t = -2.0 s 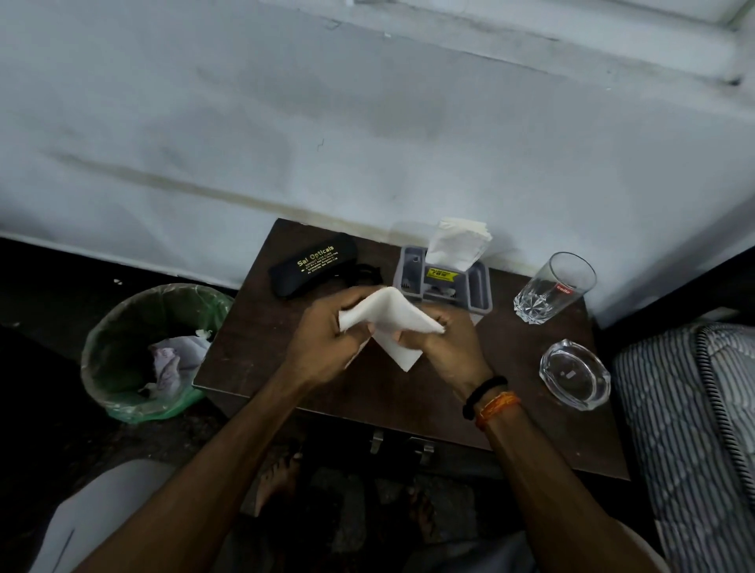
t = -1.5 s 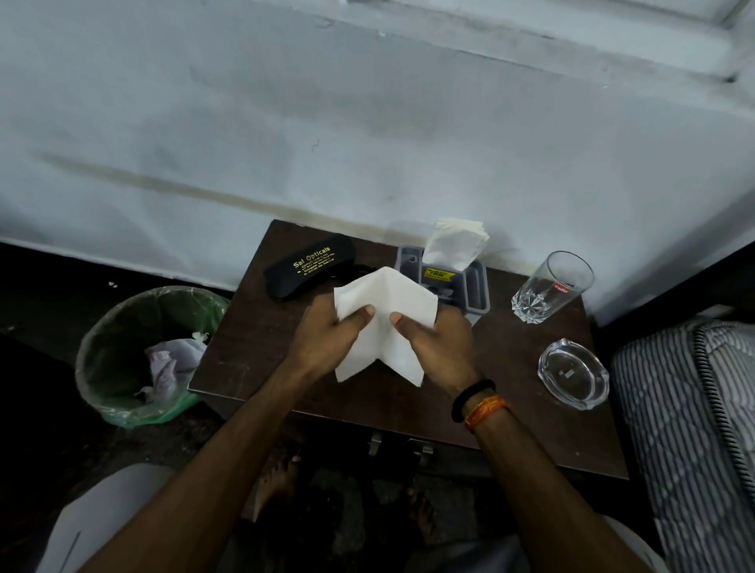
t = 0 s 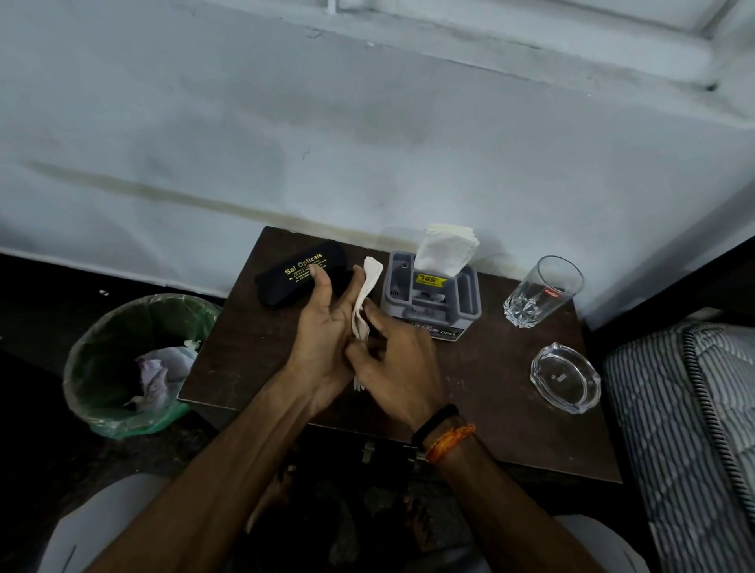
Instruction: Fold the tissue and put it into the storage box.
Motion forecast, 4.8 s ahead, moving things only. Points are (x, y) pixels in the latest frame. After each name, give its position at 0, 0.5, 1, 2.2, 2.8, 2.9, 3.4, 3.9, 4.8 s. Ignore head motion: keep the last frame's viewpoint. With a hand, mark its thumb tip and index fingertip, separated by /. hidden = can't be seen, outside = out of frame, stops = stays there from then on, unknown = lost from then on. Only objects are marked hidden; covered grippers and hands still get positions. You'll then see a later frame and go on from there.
white paper tissue: (362, 312) (386, 290) (391, 305) (456, 244) (445, 253) (445, 255) (444, 264) (442, 269) (449, 269)
left hand: (321, 266)/(375, 273) (373, 278)/(372, 266) (367, 296)/(376, 303) (421, 270)/(417, 264) (419, 280)/(416, 276) (417, 281)/(415, 277) (427, 275)/(414, 271) (426, 278)/(417, 268) (401, 287)/(399, 293)
right hand: (354, 338)/(353, 299) (393, 307)/(373, 302) (418, 277)/(405, 276) (457, 277)/(467, 283) (446, 282)/(449, 279) (444, 284)/(449, 280) (449, 273)/(453, 281) (446, 274)/(453, 272) (470, 303)/(478, 306)

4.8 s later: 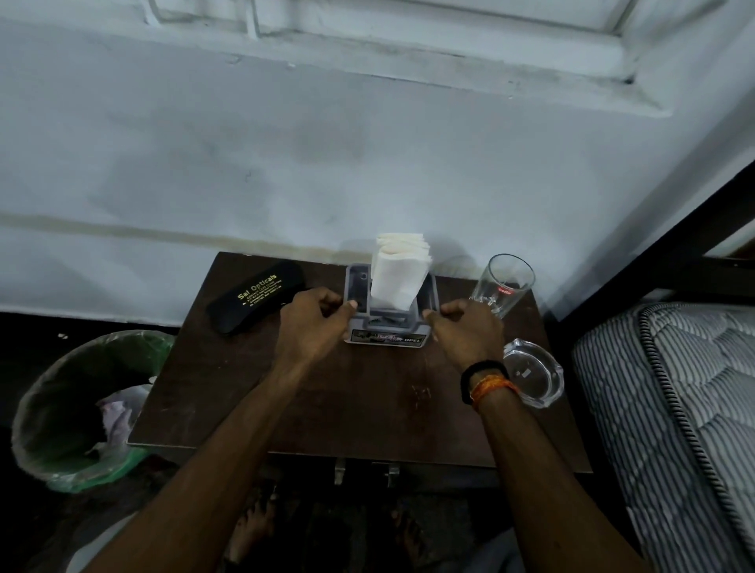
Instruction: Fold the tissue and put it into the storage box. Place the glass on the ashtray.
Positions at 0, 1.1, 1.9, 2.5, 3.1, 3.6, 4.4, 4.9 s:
clear drinking glass: (501, 285) (501, 285) (516, 283) (562, 348) (553, 354) (552, 354) (517, 309) (513, 287)
clear glass ashtray: (532, 373) (532, 373) (532, 373) (532, 373) (532, 373) (532, 377) (500, 329) (496, 306)
left hand: (353, 301)/(351, 307) (388, 387)/(377, 352) stops
right hand: (425, 309)/(434, 312) (487, 290)/(548, 287) (496, 275)/(533, 264) (541, 339)/(581, 333) (530, 349)/(576, 336) (509, 373)/(571, 344) (474, 336)/(506, 324) (476, 312)/(504, 300)

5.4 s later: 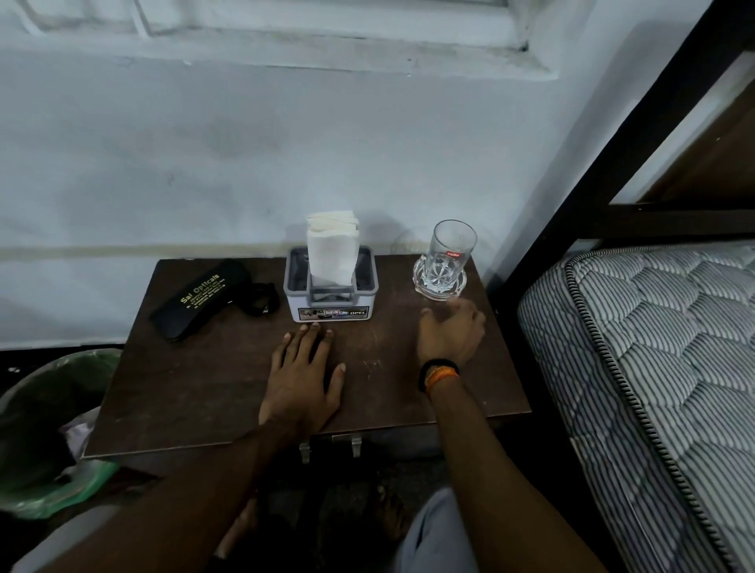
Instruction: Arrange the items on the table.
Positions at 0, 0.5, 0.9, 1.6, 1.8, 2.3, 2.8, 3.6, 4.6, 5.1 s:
gray plastic storage box: (332, 294) (332, 294) (340, 288) (361, 282) (361, 282) (366, 280) (366, 280) (366, 280) (366, 280) (357, 276)
dark sunglasses: (254, 299) (254, 299) (254, 299) (254, 299) (254, 299) (254, 301) (254, 298) (283, 290) (277, 284) (287, 288)
left hand: (340, 365)/(327, 335) (321, 354)/(268, 309) (333, 350)/(297, 301) (350, 347)/(318, 298) (329, 347)/(319, 307) (212, 319)/(212, 300) (205, 317)/(194, 279) (176, 321)/(187, 269) (199, 318)/(196, 267) (313, 286)/(299, 253)
right hand: (422, 312)/(443, 303) (352, 327)/(370, 306) (351, 323)/(361, 304) (361, 311)/(378, 307) (354, 315)/(357, 316) (273, 313)/(269, 303) (250, 310)/(254, 297) (292, 306)/(288, 289) (283, 297)/(281, 278) (344, 275)/(347, 254)

